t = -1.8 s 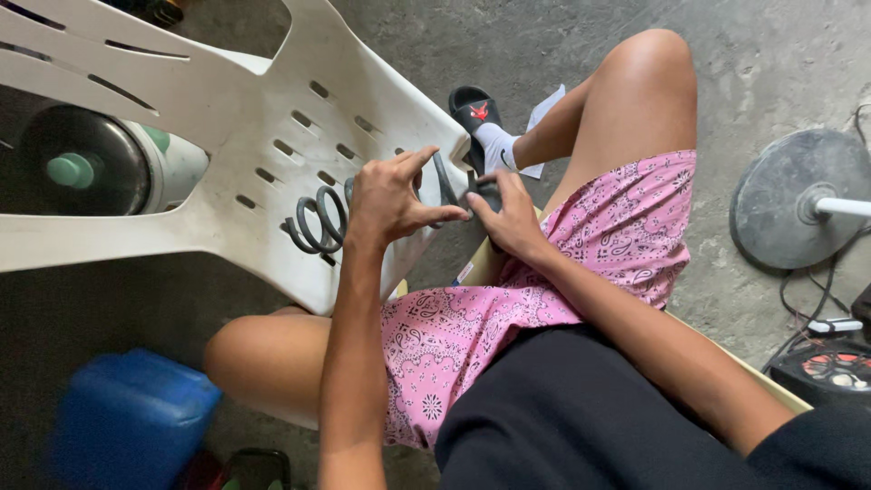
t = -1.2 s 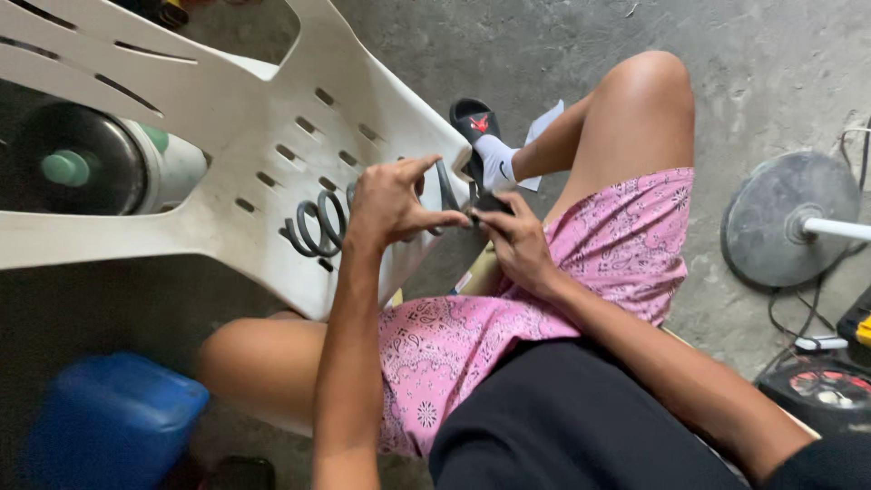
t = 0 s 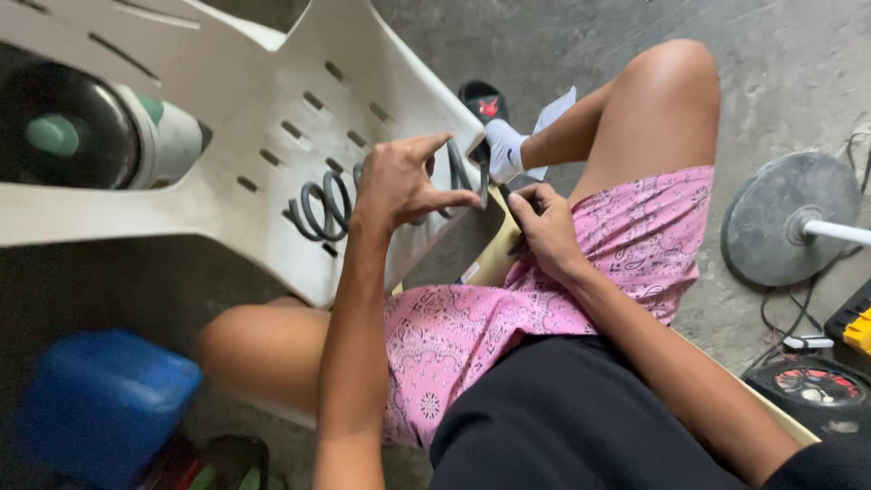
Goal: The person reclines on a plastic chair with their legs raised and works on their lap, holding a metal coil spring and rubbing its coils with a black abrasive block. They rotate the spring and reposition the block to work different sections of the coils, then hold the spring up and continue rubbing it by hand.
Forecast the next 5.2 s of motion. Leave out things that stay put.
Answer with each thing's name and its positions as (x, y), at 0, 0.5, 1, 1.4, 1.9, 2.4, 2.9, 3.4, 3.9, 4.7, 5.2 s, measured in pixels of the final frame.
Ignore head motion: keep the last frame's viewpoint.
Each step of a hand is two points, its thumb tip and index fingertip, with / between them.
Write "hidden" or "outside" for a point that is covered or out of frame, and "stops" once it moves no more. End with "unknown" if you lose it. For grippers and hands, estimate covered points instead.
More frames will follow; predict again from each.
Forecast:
black abrasive pad: (516, 207) (502, 186) (498, 194) (502, 194) (494, 185) (499, 184) (497, 165) (499, 188) (486, 161) (490, 171) (494, 182)
right hand: (507, 198)/(507, 197) (499, 204)/(491, 191) (494, 216)/(486, 203) (493, 217)/(486, 203) (495, 209)/(482, 190) (484, 194)/(477, 170) (493, 197)/(480, 172) (491, 198)/(471, 177) (487, 202)/(466, 174) (484, 196)/(462, 184) (484, 198)/(463, 186)

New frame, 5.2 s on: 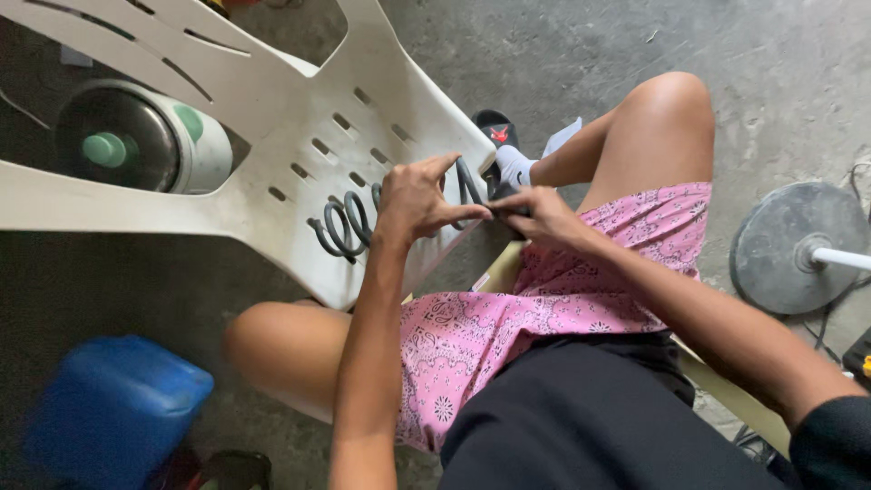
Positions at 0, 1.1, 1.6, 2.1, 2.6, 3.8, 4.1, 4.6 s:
black abrasive pad: (505, 199) (490, 178) (492, 173) (495, 175) (495, 181) (496, 182) (498, 191) (492, 190)
right hand: (495, 214)/(476, 202) (496, 198)/(472, 189) (498, 193)/(474, 182) (496, 202)/(475, 185) (493, 210)/(478, 190) (490, 186)/(492, 180) (494, 192)/(489, 179) (496, 214)/(479, 196)

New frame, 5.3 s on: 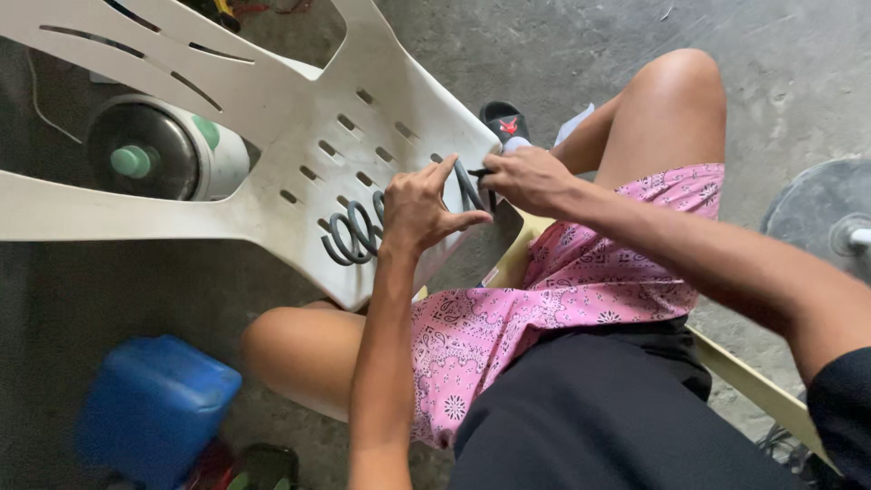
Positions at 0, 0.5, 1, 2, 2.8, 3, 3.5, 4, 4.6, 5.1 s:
black abrasive pad: (483, 173) (491, 173) (492, 169) (498, 165) (496, 172) (500, 176) (497, 171) (550, 179) (507, 216) (531, 246)
left hand: (495, 227)/(453, 157) (496, 226)/(454, 157) (495, 223)/(453, 155) (495, 223)/(457, 156) (497, 229)/(460, 159) (498, 228)/(460, 159) (497, 227)/(458, 158) (500, 237)/(461, 155) (504, 248)/(466, 175) (503, 248)/(464, 174)
right hand: (497, 192)/(491, 187) (501, 195)/(488, 185) (503, 192)/(487, 183) (508, 202)/(494, 192) (497, 213)/(492, 206) (499, 209)/(492, 205) (500, 207)/(497, 206) (544, 196)/(533, 169) (508, 226)/(495, 215) (504, 232)/(491, 233)

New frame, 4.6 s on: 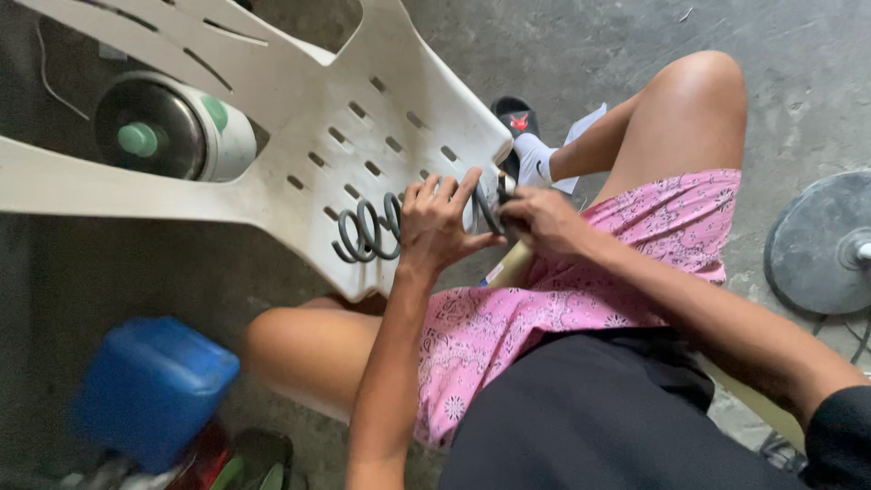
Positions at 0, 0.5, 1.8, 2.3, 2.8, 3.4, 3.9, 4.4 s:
black abrasive pad: (514, 212) (537, 244) (519, 201) (516, 221) (546, 190) (517, 202) (549, 169) outside
left hand: (510, 244)/(475, 169) (509, 245)/(474, 168) (510, 249)/(478, 174) (509, 248)/(478, 173) (506, 250)/(476, 172) (509, 244)/(475, 164) (499, 231)/(470, 157) (512, 235)/(482, 153)
right hand: (515, 223)/(501, 211) (510, 229)/(497, 229) (518, 239)/(501, 227) (513, 233)/(504, 222) (540, 203)/(528, 179) (514, 229)/(498, 207) (572, 178)/(547, 172) outside

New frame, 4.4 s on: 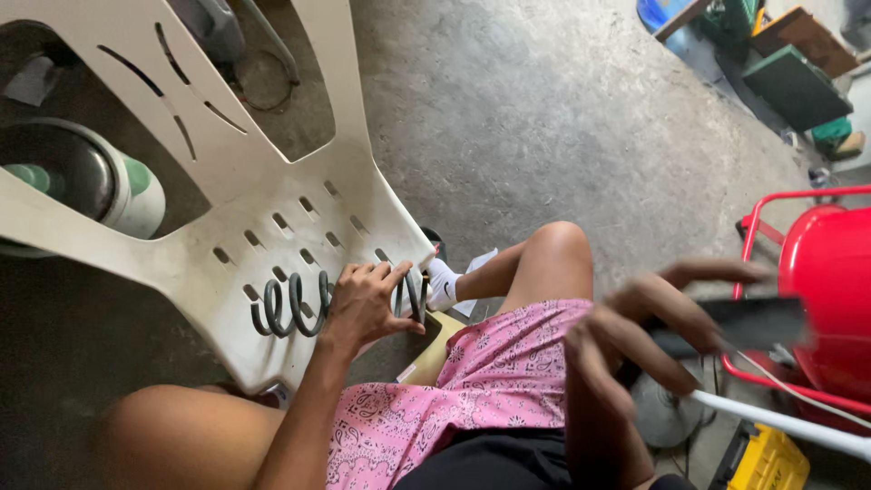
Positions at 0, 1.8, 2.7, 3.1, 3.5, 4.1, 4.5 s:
gray metal coil spring: (340, 301) (306, 322) (336, 299) stops
black abrasive pad: (728, 327) hidden hidden (357, 224) (421, 319) (422, 308) (427, 320)
left hand: (425, 339)/(406, 262) (406, 325)/(393, 261) (414, 339)/(395, 263) (421, 339)/(404, 261) (416, 341)/(398, 265) (415, 333)/(394, 263) (418, 331)/(399, 260)

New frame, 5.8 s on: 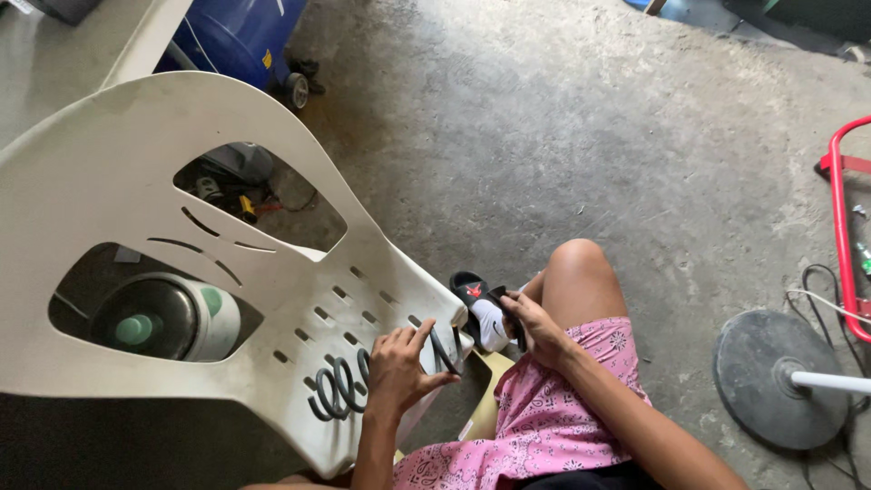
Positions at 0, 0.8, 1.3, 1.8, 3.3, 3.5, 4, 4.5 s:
gray metal coil spring: (385, 369) (384, 369) (387, 368) (389, 374) (410, 345) (409, 346) (405, 342) (404, 341)
black abrasive pad: (513, 318) (514, 318) (523, 329) (505, 333) (489, 299) (492, 299) (477, 290) (482, 312)
left hand: (460, 385)/(430, 320) (457, 381)/(428, 317) (461, 382)/(430, 316) (465, 390)/(434, 318) (463, 369)/(417, 345) (476, 372)/(441, 365) (458, 363)/(425, 365) (458, 368)/(425, 365)
right hand: (501, 288)/(490, 295) (499, 294)/(496, 301) (515, 278)/(502, 302) (488, 311)/(474, 312) (486, 283)/(467, 276) (490, 280)/(469, 275) (485, 271)/(458, 272) (478, 267)/(447, 269)

